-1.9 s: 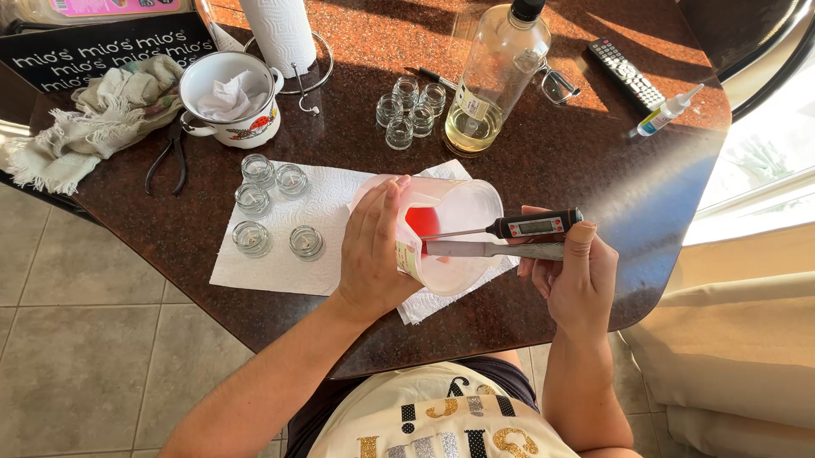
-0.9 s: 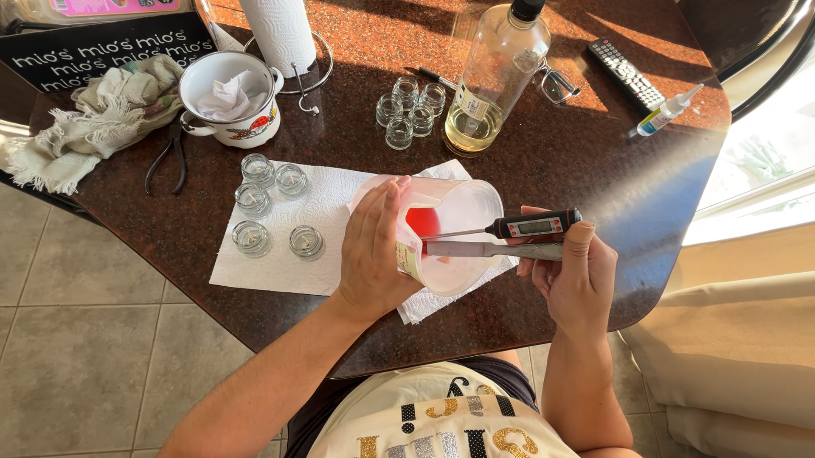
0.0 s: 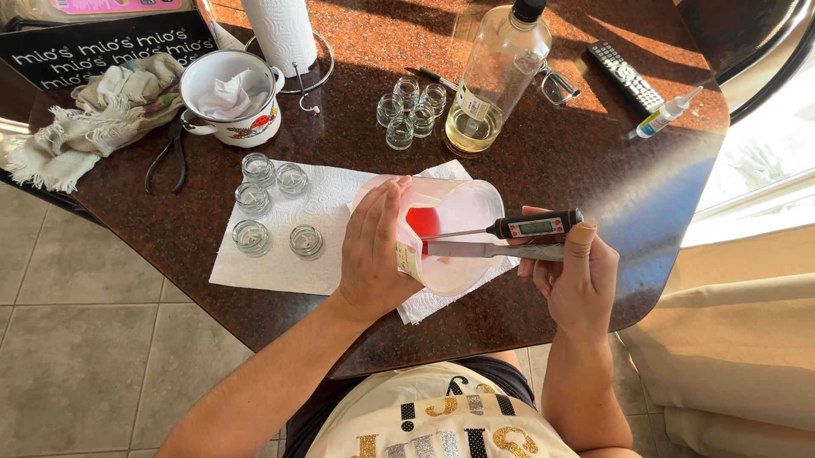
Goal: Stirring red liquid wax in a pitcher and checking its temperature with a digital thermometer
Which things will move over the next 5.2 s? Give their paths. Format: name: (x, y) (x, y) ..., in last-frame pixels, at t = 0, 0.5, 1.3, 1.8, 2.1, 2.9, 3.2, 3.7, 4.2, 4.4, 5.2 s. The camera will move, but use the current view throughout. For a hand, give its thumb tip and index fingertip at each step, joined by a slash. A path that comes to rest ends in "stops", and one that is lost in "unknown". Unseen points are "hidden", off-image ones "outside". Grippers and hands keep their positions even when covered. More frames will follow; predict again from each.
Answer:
translucent plastic pitcher: (443, 233) (440, 219) stops
black digital probe thermometer: (528, 225) (486, 218) (429, 164) (431, 175) (428, 181) (428, 169) (412, 158) (406, 159) stops
metal stirring knife: (494, 251) (482, 249) (440, 199) (447, 195) (472, 204) (472, 191) (477, 207) (480, 200) (470, 190) (474, 224) (470, 228)
left hand: (456, 247)/(398, 184) (435, 276)/(404, 200) (446, 287)/(378, 171) (465, 141)/(462, 129) (436, 146)/(438, 142) (436, 131)/(442, 130) (420, 120)/(425, 115) (411, 120)/(415, 118) (408, 121)/(413, 119) stops
right hand: (590, 226)/(527, 215) (474, 220)/(479, 205) (425, 170)/(444, 168) (433, 173)/(444, 170) (467, 181)/(468, 188) (474, 160)/(469, 170) (469, 187)/(471, 197) (474, 173)/(474, 184) (466, 170)/(461, 181) (468, 212)/(465, 222) (465, 216)/(466, 224)

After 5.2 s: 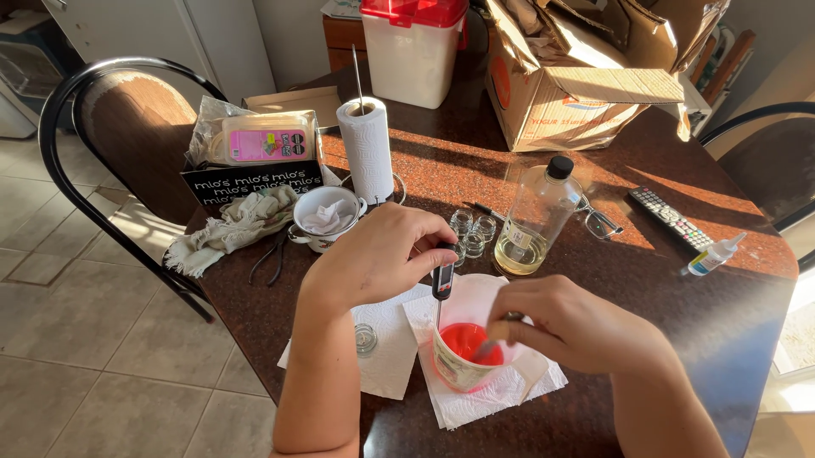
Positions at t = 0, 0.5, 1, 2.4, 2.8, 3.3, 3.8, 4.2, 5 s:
metal stirring knife: (495, 338) (508, 341) (498, 317) (485, 334) (485, 333) (492, 342) (499, 336) (502, 340) (498, 343)
left hand: (446, 251)/(451, 250) (456, 260)/(454, 252) (449, 255)/(456, 252) (459, 263)/(452, 256) (458, 262)/(453, 256) stops
right hand: (490, 327)/(493, 335) (503, 332)/(502, 341) (492, 307)/(497, 314) (488, 334)/(484, 337) (486, 330)/(488, 337) (491, 336)/(492, 344) (498, 322)/(506, 330) (497, 330)/(499, 335) (497, 331)/(500, 347)

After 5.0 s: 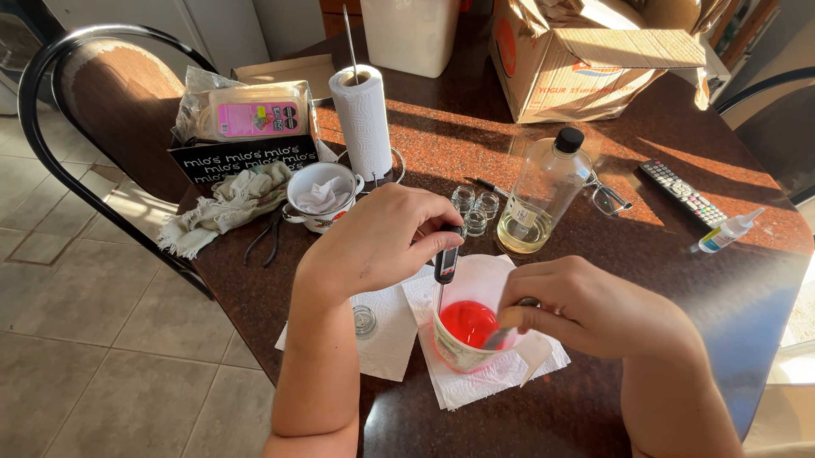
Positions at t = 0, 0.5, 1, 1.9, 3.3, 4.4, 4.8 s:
metal stirring knife: (504, 328) (509, 327) (495, 300) (486, 310) (499, 305) (508, 328) (499, 330)
right hand: (504, 316)/(506, 332) (504, 317)/(502, 324) (495, 290)/(495, 297) (492, 309)/(488, 316) (503, 298)/(504, 306) (505, 316)/(501, 328) (500, 324)/(498, 336)

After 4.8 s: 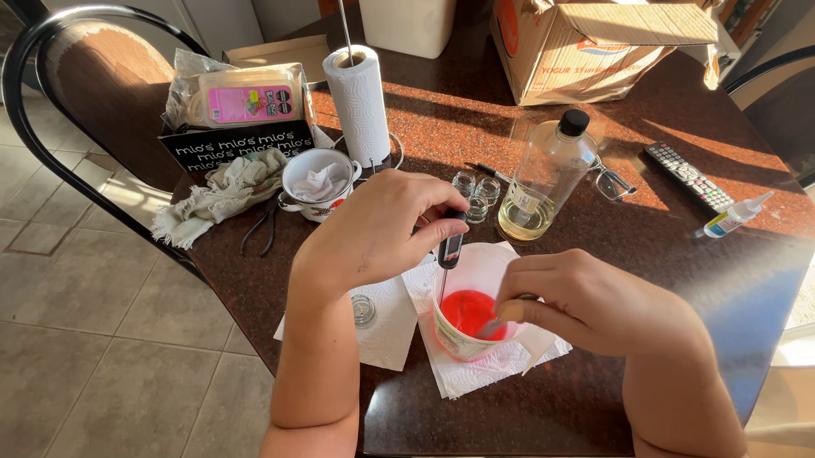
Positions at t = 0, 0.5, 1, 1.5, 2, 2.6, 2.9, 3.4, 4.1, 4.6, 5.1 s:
metal stirring knife: (502, 319) (504, 315) (506, 295) (489, 287) (483, 307) (507, 319) (493, 314) (500, 319) (485, 295) (503, 315) (510, 310)
right hand: (503, 313)/(500, 325) (507, 303)/(497, 312) (508, 281)/(511, 295) (494, 286)/(486, 291) (492, 305)/(486, 317) (503, 304)/(501, 316) (501, 301)/(502, 319) (505, 308)/(506, 326) (493, 290)/(487, 302) (507, 301)/(509, 323) (508, 298)/(506, 304)

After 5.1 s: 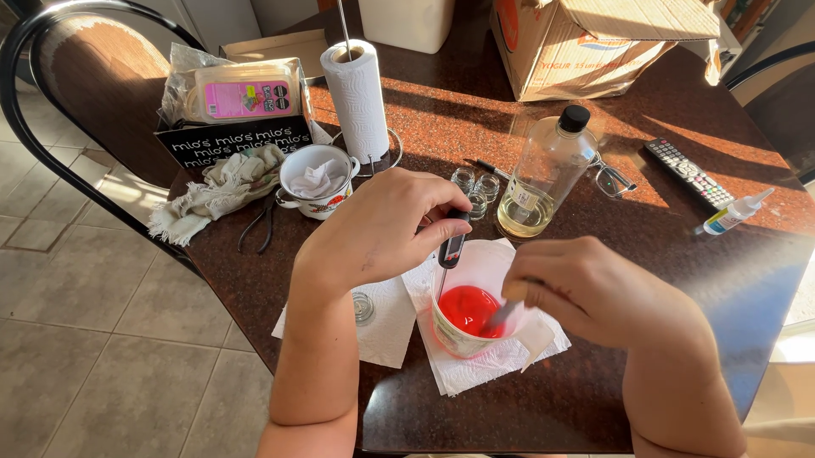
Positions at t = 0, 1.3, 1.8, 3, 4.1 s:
metal stirring knife: (508, 307) (503, 294) (486, 294) (503, 294) (497, 314)
right hand: (506, 294)/(504, 301) (507, 279)/(508, 293) (494, 289)/(485, 301) (502, 282)/(503, 295) (498, 301)/(501, 315)

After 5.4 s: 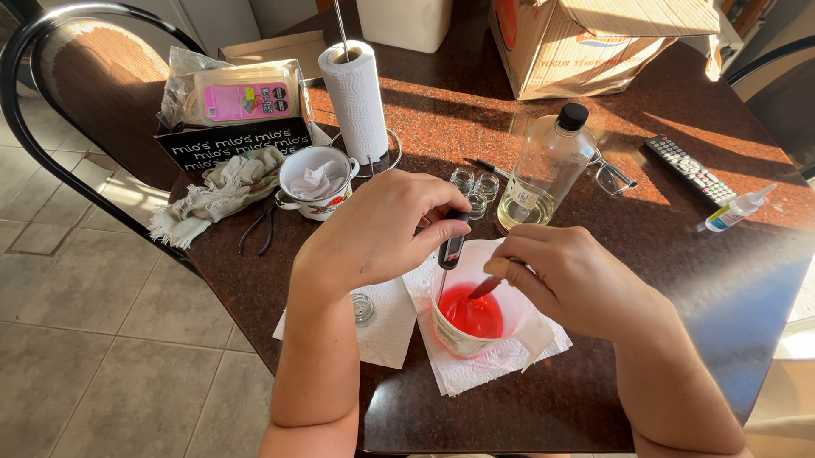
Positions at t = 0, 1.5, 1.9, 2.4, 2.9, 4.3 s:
metal stirring knife: (494, 280) (490, 279) (505, 311) (494, 309) (516, 293) (504, 314)
right hand: (492, 267)/(494, 277) (490, 259)/(497, 274) (500, 297)/(505, 312) (494, 290)/(497, 309) (502, 275)/(531, 290) (492, 302)/(502, 319)

